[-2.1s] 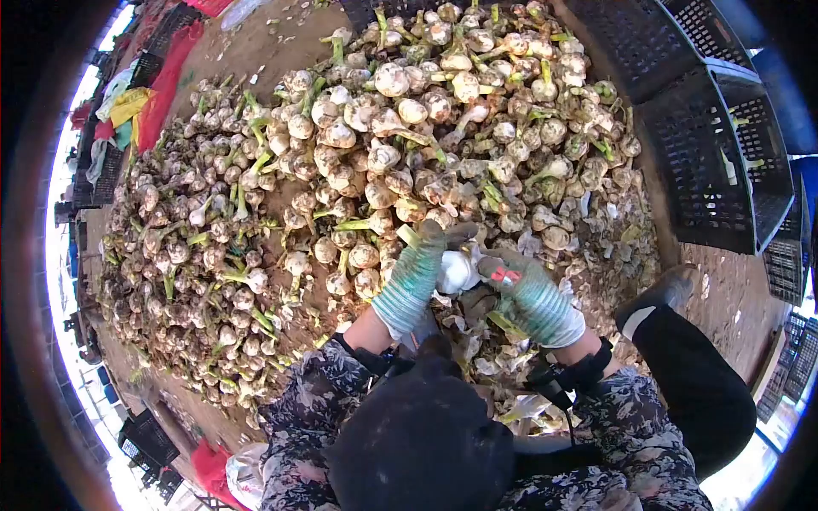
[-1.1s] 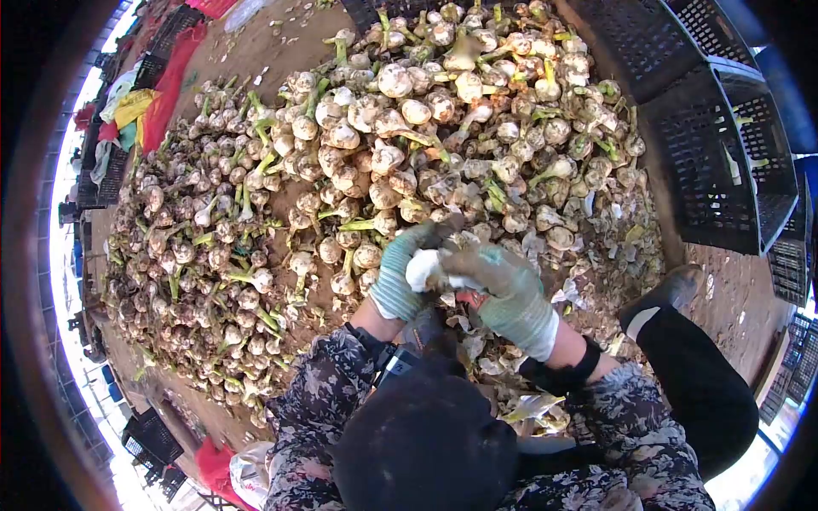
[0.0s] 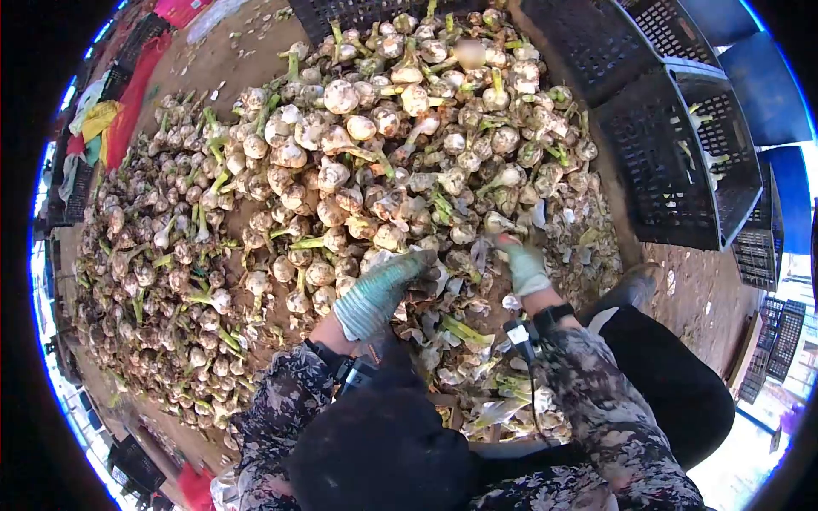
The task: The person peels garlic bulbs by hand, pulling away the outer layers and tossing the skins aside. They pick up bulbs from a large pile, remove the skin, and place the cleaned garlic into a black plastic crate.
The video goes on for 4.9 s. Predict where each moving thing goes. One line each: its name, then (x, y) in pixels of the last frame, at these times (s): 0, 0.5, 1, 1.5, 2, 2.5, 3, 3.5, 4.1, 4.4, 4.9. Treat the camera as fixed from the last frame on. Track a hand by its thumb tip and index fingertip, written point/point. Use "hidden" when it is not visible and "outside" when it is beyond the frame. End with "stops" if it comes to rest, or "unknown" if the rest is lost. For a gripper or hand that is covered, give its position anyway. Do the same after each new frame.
small knife with red handle: (504, 239) (453, 300) (452, 265) (453, 269) (467, 269) (447, 282) (494, 245) (487, 277) (470, 285) (461, 281) (483, 263)
garlic bulb with green stem: (497, 225) (419, 258) (412, 258) (414, 257) (419, 289) (400, 264) (399, 271) (421, 283) (424, 275) (419, 273) (414, 275)
left hand: (417, 263)/(433, 254) (394, 262)/(416, 246) (426, 285)/(408, 232) (387, 236)/(412, 236) (394, 278)/(421, 259) (416, 289)/(406, 232) (412, 304)/(407, 237) (419, 314)/(427, 243) (411, 301)/(416, 241) (414, 301)/(416, 238) (420, 303)/(416, 237)
right hand: (497, 241)/(516, 244) (429, 289)/(450, 240) (439, 261)/(440, 249) (442, 268)/(451, 259) (445, 275)/(439, 260) (435, 269)/(432, 252) (484, 235)/(476, 224) (453, 279)/(450, 267) (443, 282)/(450, 266) (439, 277)/(434, 262) (467, 258)/(448, 253)

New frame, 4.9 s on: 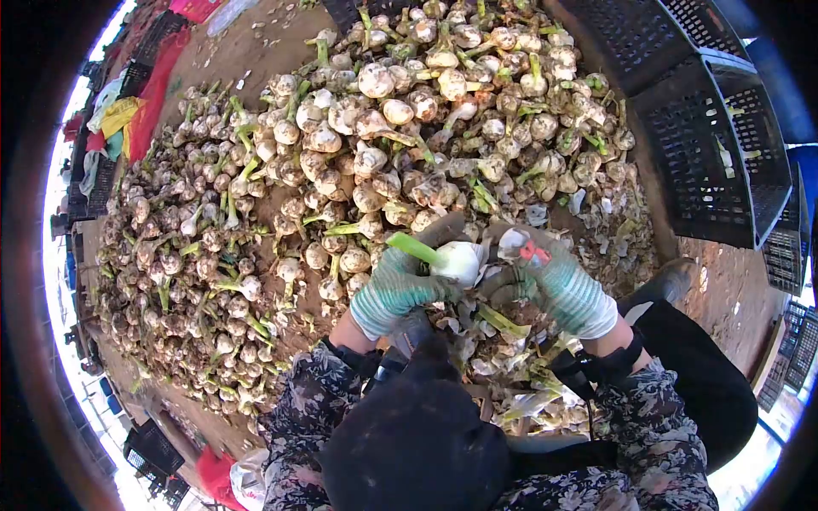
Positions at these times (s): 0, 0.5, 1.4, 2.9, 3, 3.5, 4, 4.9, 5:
small knife with red handle: (530, 252) (501, 287) hidden outside outside hidden outside (340, 397) (400, 347)
garlic bulb with green stem: (456, 263) (414, 272) (484, 253) (200, 279) (168, 374) (324, 432) (327, 337) (299, 294) (306, 296)
left hand: (464, 292)/(459, 223) (406, 240)/(417, 199) (455, 262)/(466, 214) unknown
right hand: (515, 247)/(493, 241) (490, 292)/(489, 274) (471, 275)/(484, 212) outside outside/(321, 506) unknown

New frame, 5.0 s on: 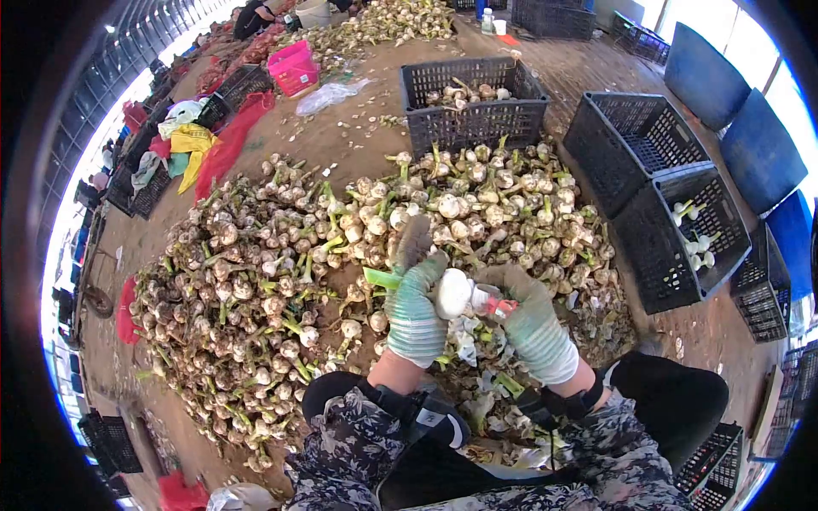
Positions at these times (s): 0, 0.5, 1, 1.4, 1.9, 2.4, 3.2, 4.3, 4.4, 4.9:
small knife with red handle: (497, 307) (516, 320) (569, 243) (558, 249) (537, 262) (563, 289) (554, 295) (577, 304) (562, 304) (556, 368)
garlic bulb with green stem: (452, 293) (526, 311) (663, 156) (658, 157) (652, 158) stops
garlic bulb with green stem: hidden hidden hidden hidden (523, 256) (487, 263) (509, 278) (521, 294) (522, 284) (550, 289)
left hand: (437, 259)/(425, 230) (467, 255)/(462, 236) (438, 233)/(446, 228) (462, 248)/(463, 239) (483, 255)/(502, 257) (504, 279)/(479, 240) (520, 301)/(496, 252) (515, 300)/(520, 272) (526, 293)/(518, 260) (539, 302)/(546, 265)
right hand: (477, 308)/(477, 283) (506, 320)/(502, 287) (571, 236)/(576, 227) (545, 293)/(550, 272) (520, 263)/(517, 244) (549, 271)/(530, 254) (531, 287)/(528, 267) (557, 294)/(558, 271) (551, 293)/(552, 273) (560, 369)/(556, 353)

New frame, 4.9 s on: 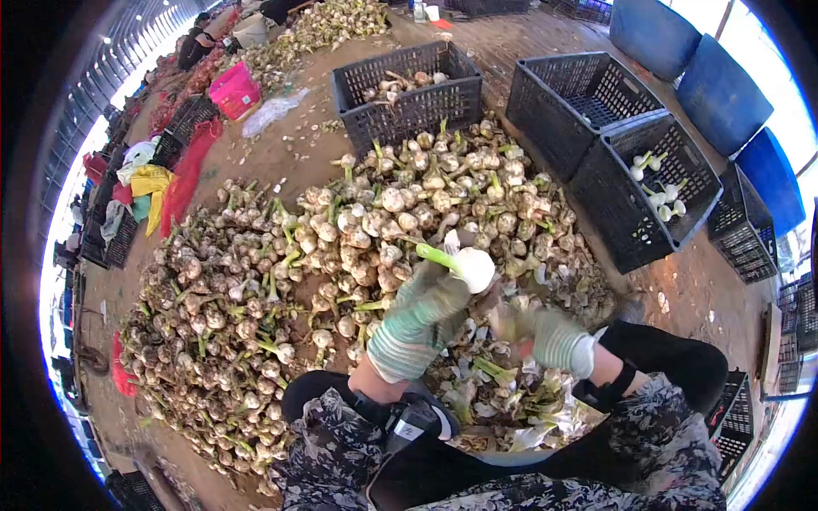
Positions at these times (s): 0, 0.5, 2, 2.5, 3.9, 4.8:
small knife with red handle: (521, 347) (550, 304) (564, 283) (527, 277) (469, 274) (513, 315)
garlic bulb with green stem: (472, 270) (508, 304) (504, 304) (502, 293) (455, 324) (457, 324)
left hand: (453, 286)/(468, 244) (507, 329)/(497, 274) (502, 322)/(498, 276) (500, 315)/(496, 271) (445, 292)/(433, 248) (447, 277)/(458, 271)
right hand: (525, 348)/(519, 331) (532, 296)/(511, 285) (544, 285)/(524, 273) (508, 273)/(512, 264) (470, 274)/(461, 267) (499, 294)/(498, 268)

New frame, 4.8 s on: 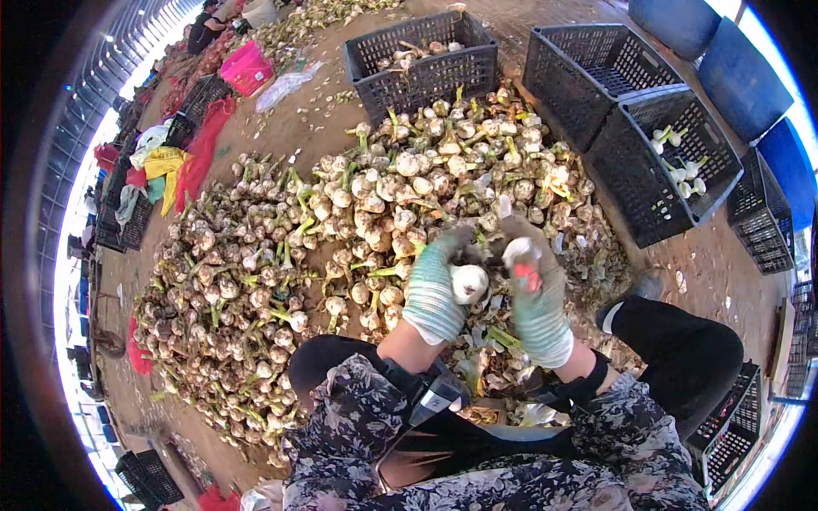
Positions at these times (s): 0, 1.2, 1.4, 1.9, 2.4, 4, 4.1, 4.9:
small knife with red handle: (525, 273) (537, 274) (519, 286) (514, 295) (531, 290) hidden hidden (550, 234)
garlic bulb with green stem: (468, 284) (475, 286) (478, 289) (477, 290) (450, 278) hidden hidden hidden
left hand: (458, 233)/(470, 229) (463, 240)/(471, 231) (467, 244)/(462, 218) (467, 250)/(448, 195) (443, 235)/(436, 184) (436, 219)/(443, 218) (445, 221)/(450, 218) (473, 237)/(459, 203)
right hand: (511, 250)/(510, 224) (515, 264)/(507, 239) (511, 279)/(502, 259) (499, 288)/(498, 253) (530, 289)/(536, 280) (530, 273)/(551, 252) (528, 283)/(551, 262) (522, 223)/(518, 195)

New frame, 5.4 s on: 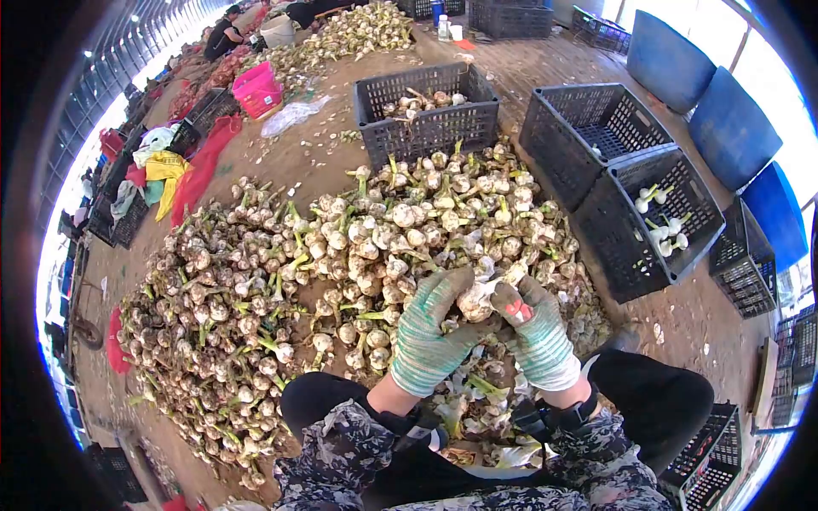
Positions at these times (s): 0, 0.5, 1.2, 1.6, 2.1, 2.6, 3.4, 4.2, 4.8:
small knife with red handle: (515, 309) (533, 318) (546, 297) (542, 299) (536, 302) (522, 326) (498, 343) (514, 359) (491, 383)
garlic bulb with whitish stem: (478, 300) (484, 303) (480, 301) (476, 315) (485, 318) (483, 310) (475, 305) (432, 320) (435, 322)
left hand: (481, 325)/(466, 274) (492, 325)/(474, 279) (474, 302)/(475, 276) (495, 337)/(485, 283) (497, 343)/(493, 292) (498, 336)/(476, 275) (458, 300)/(476, 277) (424, 298)/(430, 271) (432, 296)/(447, 273)
right hand: (498, 298)/(496, 279) (513, 313)/(508, 295) (533, 297)/(523, 282) (537, 337)/(544, 330) (519, 309)/(509, 291) (508, 323)/(512, 298) (490, 334)/(501, 311) (506, 354)/(505, 334) (487, 392)/(473, 368)

